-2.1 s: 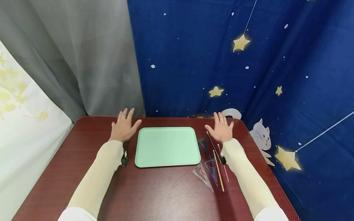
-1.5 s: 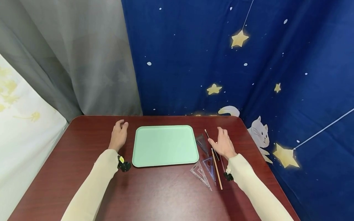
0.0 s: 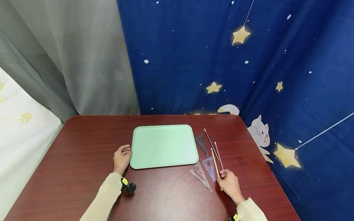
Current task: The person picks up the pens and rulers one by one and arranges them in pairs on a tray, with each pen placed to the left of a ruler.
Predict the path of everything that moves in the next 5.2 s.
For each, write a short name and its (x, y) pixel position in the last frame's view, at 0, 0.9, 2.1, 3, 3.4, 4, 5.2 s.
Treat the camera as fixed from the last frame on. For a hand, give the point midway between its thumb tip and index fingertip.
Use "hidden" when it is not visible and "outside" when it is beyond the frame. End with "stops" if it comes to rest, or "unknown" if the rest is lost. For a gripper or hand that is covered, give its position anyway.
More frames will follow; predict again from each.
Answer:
yellow wooden pencil: (217, 169) (216, 169) (216, 169) (216, 170) (216, 169) (210, 167) (191, 166)
right hand: (217, 177) (215, 180) (215, 180) (216, 179) (216, 179) (209, 177) (188, 174)

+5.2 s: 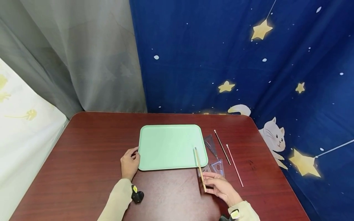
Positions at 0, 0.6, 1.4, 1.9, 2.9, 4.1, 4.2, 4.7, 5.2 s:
yellow wooden pencil: (200, 169) (186, 166) (170, 159) (159, 154) (149, 149) (146, 150) stops
right hand: (197, 178) (183, 176) (166, 168) (155, 162) (145, 156) (142, 160) stops

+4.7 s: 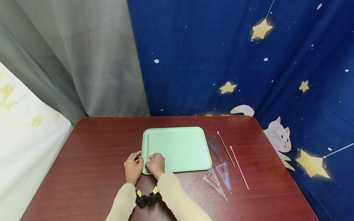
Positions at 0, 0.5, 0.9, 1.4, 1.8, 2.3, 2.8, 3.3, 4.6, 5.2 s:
right hand: (145, 163) (145, 162) (145, 162) (145, 163) (147, 162) (150, 164) (155, 164) (165, 163) (183, 171) (197, 175)

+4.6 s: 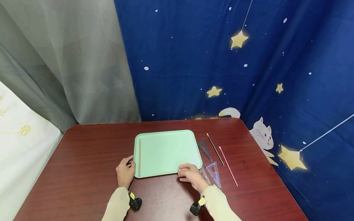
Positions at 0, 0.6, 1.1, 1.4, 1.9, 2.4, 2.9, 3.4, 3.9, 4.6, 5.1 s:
right hand: (175, 172) (188, 175) (198, 176) (204, 175) (209, 175) (212, 175) stops

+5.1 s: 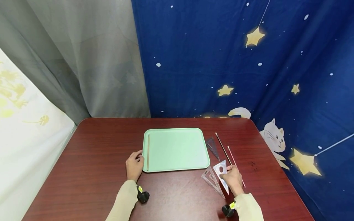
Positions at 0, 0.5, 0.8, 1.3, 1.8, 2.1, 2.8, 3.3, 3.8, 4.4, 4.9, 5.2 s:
clear blue triangle ruler: (222, 172) (221, 171) (220, 169) (219, 169) (216, 167) (214, 167) (208, 165) (200, 163) (195, 163) (189, 161) (185, 158) (182, 157)
right hand: (221, 175) (222, 171) (221, 170) (220, 169) (217, 167) (215, 166) (209, 165) (202, 163) (196, 163) (190, 161) (186, 159) (184, 157)

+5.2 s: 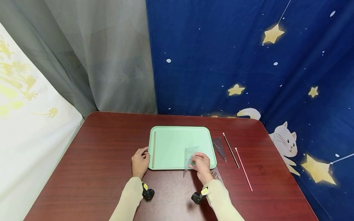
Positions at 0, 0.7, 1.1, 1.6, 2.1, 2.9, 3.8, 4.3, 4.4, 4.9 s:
clear blue triangle ruler: (189, 157) (178, 152) (174, 150) (170, 149) (165, 147) (162, 147) stops
right hand: (190, 157) (178, 152) (174, 151) (170, 149) (164, 148) (162, 148) (166, 149) (169, 150) (169, 150) (174, 152)

